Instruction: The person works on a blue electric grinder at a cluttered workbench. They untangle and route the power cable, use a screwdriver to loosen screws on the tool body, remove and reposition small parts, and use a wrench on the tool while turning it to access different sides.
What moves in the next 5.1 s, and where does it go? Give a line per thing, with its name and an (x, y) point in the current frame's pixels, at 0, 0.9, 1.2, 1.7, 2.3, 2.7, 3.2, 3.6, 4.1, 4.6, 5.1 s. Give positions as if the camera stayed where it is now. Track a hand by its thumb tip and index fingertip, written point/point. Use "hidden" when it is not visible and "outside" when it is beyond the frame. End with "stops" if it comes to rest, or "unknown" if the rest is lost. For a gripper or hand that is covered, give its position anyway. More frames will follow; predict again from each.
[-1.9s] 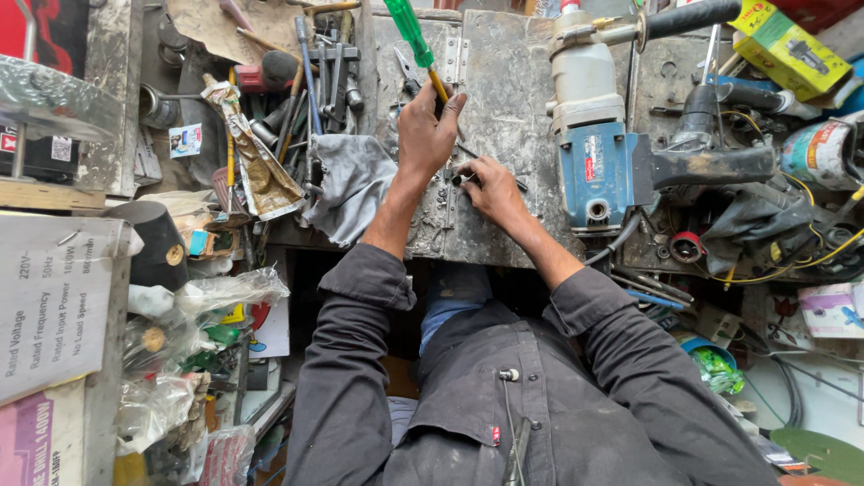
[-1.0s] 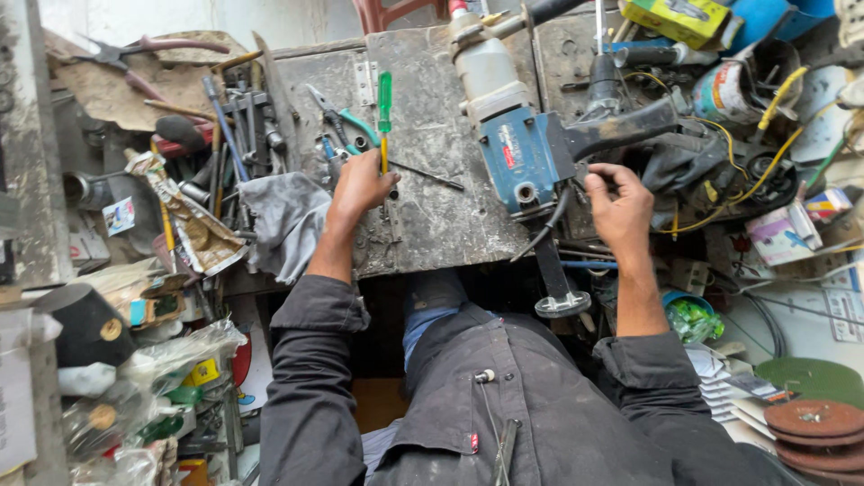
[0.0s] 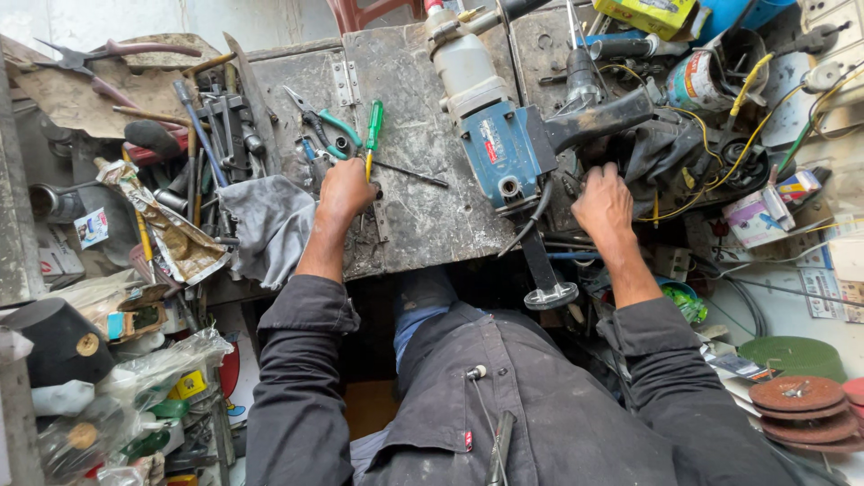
grey cloth rag: (266, 227) (266, 227) (266, 227) (266, 227) (266, 227) (266, 227) (266, 227) (266, 227) (266, 227) (266, 227) (289, 196)
small metal hex key: hidden (537, 114) (538, 118) (536, 121) (532, 123) (522, 127) (518, 132) hidden hidden hidden hidden
left hand: (371, 186)/(359, 177) (479, 197)/(491, 134) (482, 210)/(507, 153) (478, 207)/(507, 154) (480, 211)/(506, 156) (476, 213)/(500, 157) (477, 213)/(503, 152) (475, 216)/(503, 156) (476, 214)/(505, 157) (356, 196)/(330, 166) (284, 209)/(275, 204)
right hand: (584, 186)/(590, 183) (524, 121)/(531, 114) (525, 126)/(533, 119) (524, 126)/(532, 120) (513, 123)/(529, 123) (506, 125)/(521, 125) (507, 124)/(516, 123) (504, 151)/(489, 131) (510, 153)/(489, 116) (529, 141)/(514, 105) (522, 150)/(515, 108)

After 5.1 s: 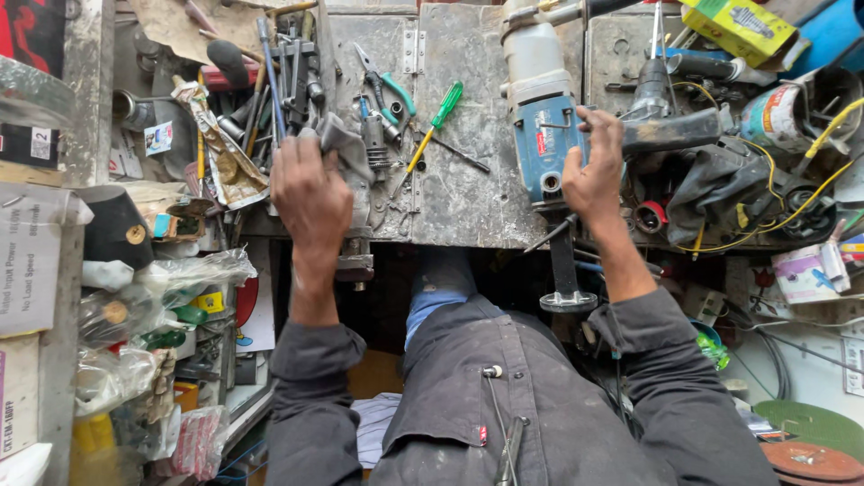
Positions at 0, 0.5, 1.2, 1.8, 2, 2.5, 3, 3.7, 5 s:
grey cloth rag: (340, 146) (516, 137) (498, 129) (412, 130) (388, 111) (356, 132) (347, 187) (327, 180) (327, 180)
small metal hex key: hidden hidden hidden hidden (567, 124) (587, 130) (600, 118) (603, 121) (607, 123)
left hand: (333, 158)/(326, 151) (513, 140)/(517, 135) (553, 127)/(551, 121) (406, 109)/(397, 114) (384, 102)/(370, 110) (357, 116)/(342, 128) (345, 145)/(317, 134) (513, 206)/(542, 148) (510, 212)/(547, 153)
right hand: (576, 150)/(579, 105) (498, 179)/(513, 127) (605, 94)/(604, 72) (585, 108)/(586, 93) (542, 133)/(549, 122) (573, 123)/(579, 119) (583, 117)/(595, 121) (585, 116)/(595, 125) (589, 120)/(606, 121)

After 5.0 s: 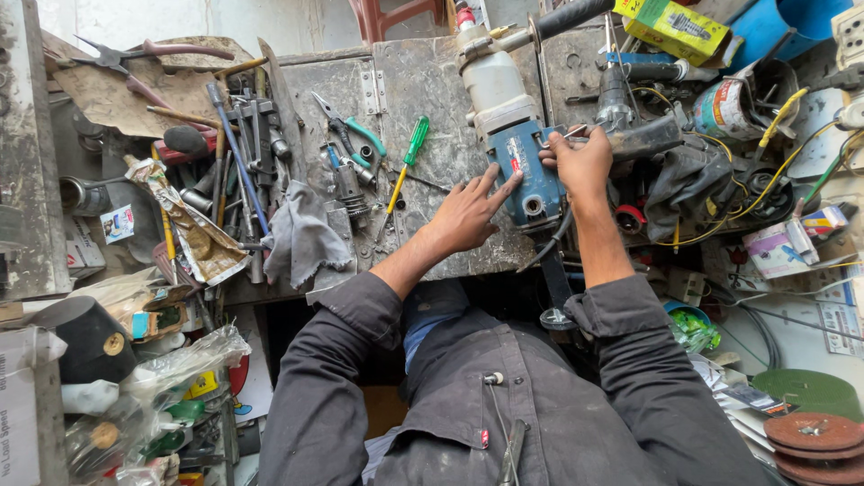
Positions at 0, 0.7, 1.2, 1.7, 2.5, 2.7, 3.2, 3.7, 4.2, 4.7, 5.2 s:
small metal hex key: (570, 134) (567, 138) (563, 144) (534, 148) (570, 136) (570, 136) (572, 136) (532, 152) (520, 144) (511, 150) (509, 152)
left hand: (492, 233)/(519, 172) (492, 232)/(519, 170) (491, 234)/(516, 169) (491, 234)/(518, 169) (492, 233)/(519, 170) (492, 234)/(519, 170) (492, 235)/(519, 171) (491, 235)/(518, 170) (481, 189)/(484, 163) (493, 204)/(491, 154) (494, 207)/(490, 157)
right hand: (552, 133)/(568, 131) (558, 128)/(559, 133) (544, 138)/(546, 136) (527, 160)/(521, 147) (557, 136)/(558, 135) (557, 137)/(558, 136) (558, 136)/(560, 137) (529, 156)/(527, 147) (507, 151)/(517, 147) (502, 153)/(514, 153) (503, 155)/(513, 155)

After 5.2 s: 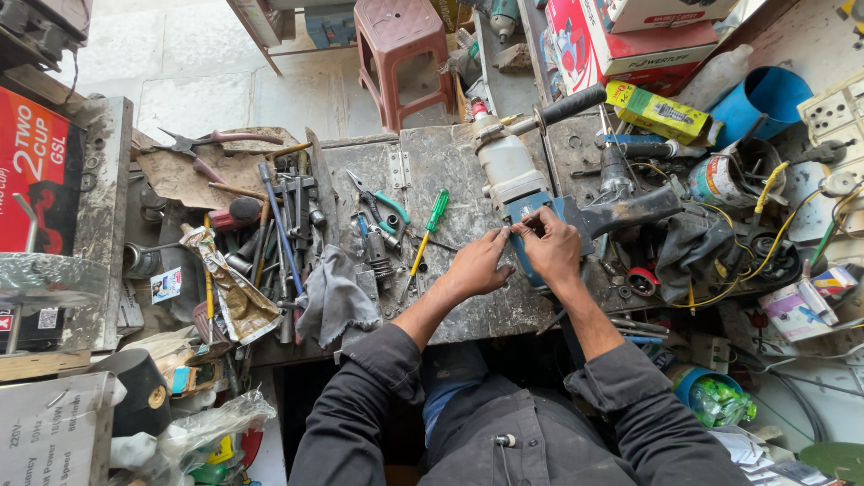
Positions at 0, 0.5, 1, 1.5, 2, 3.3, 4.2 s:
small metal hex key: (522, 221) (525, 220) (517, 227) (497, 235) (499, 226) hidden hidden
left hand: (510, 272)/(504, 226) (511, 275)/(504, 226) (512, 279)/(503, 232) (492, 252)/(489, 240) (502, 231)/(494, 231) (479, 239)/(474, 244) (485, 238)/(483, 241)
right hand: (517, 224)/(526, 224) (516, 224)/(526, 226) (507, 228)/(521, 231) (502, 229)/(510, 227) (503, 236)/(521, 215) (494, 243)/(540, 192) (495, 237)/(536, 191)

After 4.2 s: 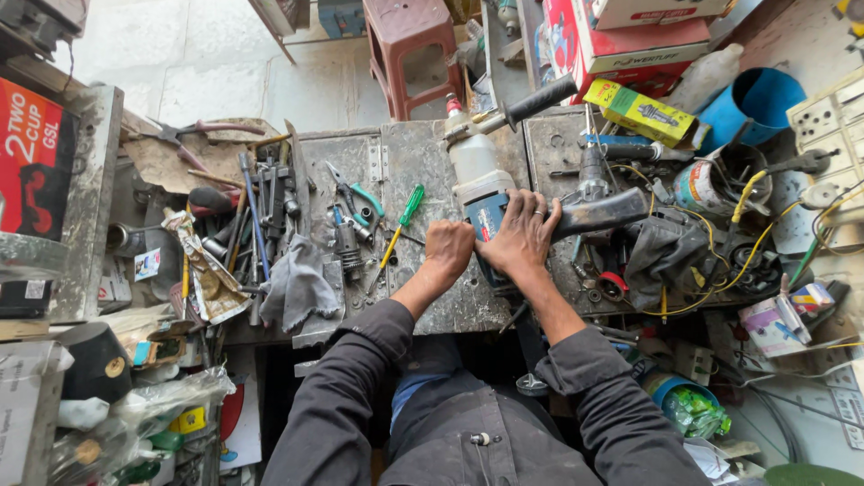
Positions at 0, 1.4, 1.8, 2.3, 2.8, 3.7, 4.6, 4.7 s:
left hand: (466, 234)/(464, 237) (471, 230)/(472, 226) (466, 229)/(472, 223) (479, 226)/(476, 227) (480, 227)/(475, 222) (467, 231)/(470, 228) (461, 231)/(465, 230) (458, 231)/(463, 230)
right hand: (471, 234)/(514, 190) (482, 231)/(527, 181) (482, 228)/(526, 179) (482, 221)/(525, 176) (487, 217)/(523, 177) (484, 231)/(528, 181) (480, 240)/(522, 178) (479, 241)/(520, 179)

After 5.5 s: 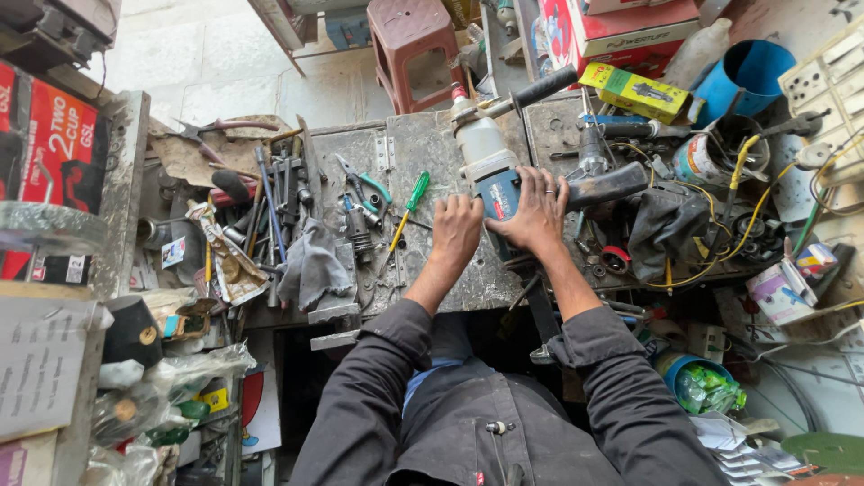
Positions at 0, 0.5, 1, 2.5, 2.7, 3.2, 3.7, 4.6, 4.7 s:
small metal hex key: (470, 213) (469, 217) hidden (436, 220) stops
red round cap: (614, 259) (614, 259) (614, 259) (635, 265) (628, 262) (645, 264) (603, 251) (593, 249) (593, 249)
dark-handled hand tool: hidden hidden hidden hidden hidden hidden hidden (629, 257) (639, 275)
left hand: (472, 215)/(474, 210) (468, 219)/(474, 215) (441, 222)/(443, 217) (496, 235)/(496, 224) (542, 255)/(546, 245) (610, 257)/(602, 256) (556, 229)/(553, 221) (503, 258)/(502, 252) (502, 255)/(504, 253)
right hand: (482, 220)/(521, 162) (483, 222)/(521, 160) (482, 222)/(521, 162) (646, 263)/(650, 256) (643, 260)/(646, 254) (653, 260)/(660, 262) (613, 247)/(625, 248) (643, 252)/(631, 259) (655, 275)/(637, 278)

